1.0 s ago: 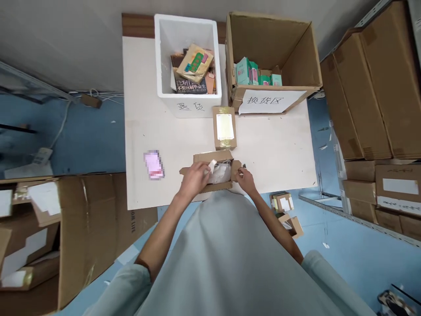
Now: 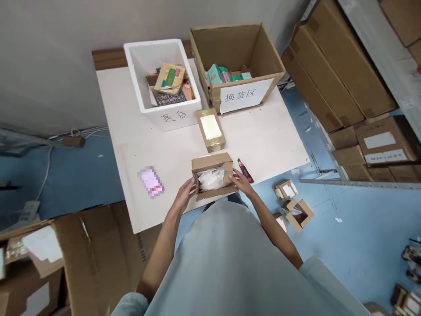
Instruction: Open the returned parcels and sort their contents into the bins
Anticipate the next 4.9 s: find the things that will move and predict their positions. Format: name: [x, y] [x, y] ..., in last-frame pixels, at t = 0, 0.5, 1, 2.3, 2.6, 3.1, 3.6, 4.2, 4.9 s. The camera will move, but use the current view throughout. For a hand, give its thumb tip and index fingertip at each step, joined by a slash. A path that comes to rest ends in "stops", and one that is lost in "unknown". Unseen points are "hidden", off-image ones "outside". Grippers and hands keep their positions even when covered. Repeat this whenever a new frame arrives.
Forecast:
open cardboard box with white packing: [212, 176] [261, 198] [323, 229] hidden hidden hidden hidden hidden hidden
taped cardboard parcel with white labels: [210, 129] [210, 129] [210, 129] [210, 129] [211, 131] [205, 145] [208, 160] [205, 173] [206, 179]
left hand: [194, 178]/[198, 177] [248, 189]/[248, 184] [316, 216]/[307, 210] [206, 178]/[206, 176] [181, 172]/[184, 170] [189, 150]/[174, 144] [198, 177]/[190, 167] [198, 191]/[191, 185] [199, 192]/[190, 187]
right hand: [229, 175]/[228, 169] [279, 211]/[278, 201] unknown

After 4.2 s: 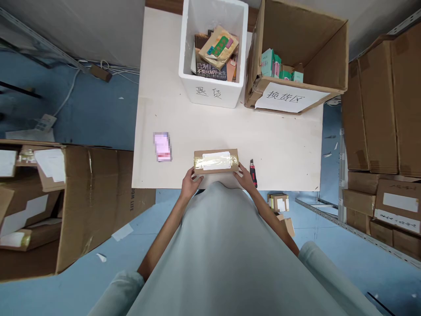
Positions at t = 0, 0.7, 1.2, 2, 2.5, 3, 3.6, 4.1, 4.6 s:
taped cardboard parcel with white labels: [216, 162] [214, 167] [213, 164] [213, 166] [212, 173] [212, 164] [226, 165] [209, 164] [194, 164]
left hand: [203, 176]/[198, 166] [203, 177]/[196, 168] [201, 178]/[197, 173] [201, 181]/[197, 169] [193, 170]/[193, 168] unknown
right hand: [233, 172]/[235, 160] [230, 175]/[230, 169] unknown

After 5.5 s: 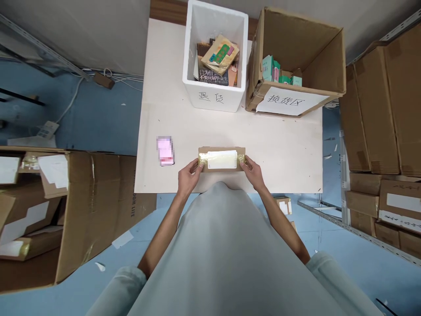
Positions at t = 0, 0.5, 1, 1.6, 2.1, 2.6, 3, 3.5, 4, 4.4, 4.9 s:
taped cardboard parcel with white labels: [222, 160] [223, 162] [223, 163] [226, 168] [224, 168] [222, 169] [222, 168] [225, 167] [229, 168] stops
red and black utility knife: [255, 173] [255, 170] [256, 170] [255, 166] [218, 173] [215, 172] [213, 172] [215, 171] [249, 168] [257, 169] [261, 168]
left hand: [203, 164]/[200, 158] [203, 169]/[200, 164] [203, 168]/[200, 161] [208, 173]/[208, 165] [207, 173]/[208, 165] [207, 173]/[208, 165] [208, 173]/[209, 165] [209, 171]/[209, 164] [209, 171]/[209, 166] [215, 165]/[210, 166] [217, 164]/[210, 166]
right hand: [240, 162]/[241, 153] [250, 170]/[252, 167] [253, 173]/[253, 173] [254, 169]/[253, 168] [223, 176]/[222, 168] [223, 174]/[219, 167] [225, 173]/[216, 167] [227, 171]/[222, 167] [261, 170]/[250, 166] [272, 172]/[257, 168] [262, 170]/[257, 168]

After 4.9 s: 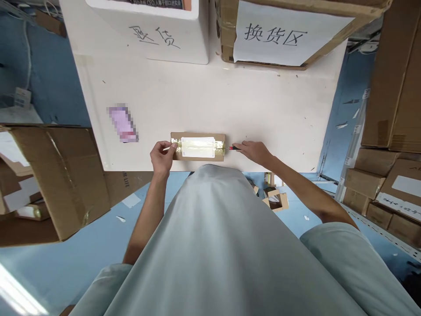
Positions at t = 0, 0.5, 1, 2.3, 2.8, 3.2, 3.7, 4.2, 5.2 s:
taped cardboard parcel with white labels: [198, 147] [196, 146] [178, 148] [169, 151] [171, 151] [173, 153] [175, 153] [177, 149] [178, 144]
red and black utility knife: [234, 147] [228, 151] [212, 148] [166, 165] [163, 162] [162, 167] [168, 175] [207, 166] [201, 149]
left hand: [177, 143]/[171, 145] [173, 143]/[166, 146] [151, 146]/[152, 147] [156, 143]/[159, 139] [158, 142]/[160, 139] [159, 144]/[160, 142] [158, 143]/[160, 141] [187, 152]/[189, 138] [190, 146]/[198, 144]
right hand: [238, 149]/[234, 146] [229, 152]/[224, 149] [208, 149]/[206, 144] [163, 173]/[169, 154] [159, 169]/[168, 153] [161, 180]/[172, 162] [169, 191]/[174, 173] [202, 174]/[214, 158] [203, 168]/[207, 142]

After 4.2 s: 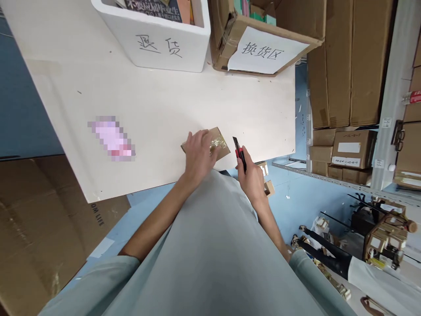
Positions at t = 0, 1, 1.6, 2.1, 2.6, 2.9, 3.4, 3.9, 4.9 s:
taped cardboard parcel with white labels: [207, 146] [206, 142] [208, 145] [191, 153] [190, 156] [208, 148] stops
red and black utility knife: [239, 154] [227, 142] [234, 161] [231, 142] [222, 149] [234, 142] [203, 155] [200, 154] [238, 142]
left hand: [218, 146]/[216, 135] [219, 141]/[222, 139] [220, 143]/[222, 142] [188, 157]/[181, 140] [168, 168]/[154, 152] [191, 157]/[184, 147] [191, 158]/[188, 146] [191, 158]/[188, 146] [192, 154]/[186, 146]
right hand: [240, 160]/[242, 147] [234, 158]/[231, 135] [239, 173]/[237, 157] [231, 146]/[228, 149] [218, 145]/[221, 150] [235, 146]/[234, 148] [208, 159]/[202, 150] [215, 152]/[199, 148] [254, 144]/[241, 140]

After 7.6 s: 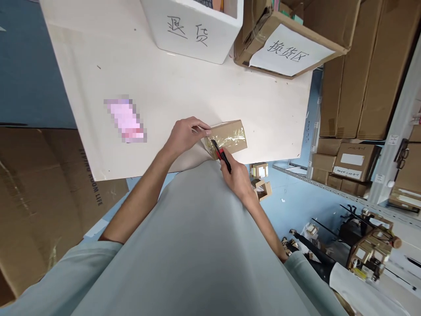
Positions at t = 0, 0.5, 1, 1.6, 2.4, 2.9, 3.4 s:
red and black utility knife: [222, 155] [215, 154] [213, 157] [213, 156] [249, 140] [245, 136] [247, 144]
left hand: [213, 131]/[211, 130] [213, 132]/[210, 131] [208, 135]/[210, 133] [207, 130]/[207, 129] [241, 131]/[240, 131] [240, 130]/[239, 130] [241, 133]/[240, 135]
right hand: [223, 162]/[221, 147] [217, 161]/[217, 147] [222, 170]/[218, 153] [225, 172]/[216, 155] [254, 146]/[249, 134] [248, 154]/[245, 132] [253, 160]/[249, 142]

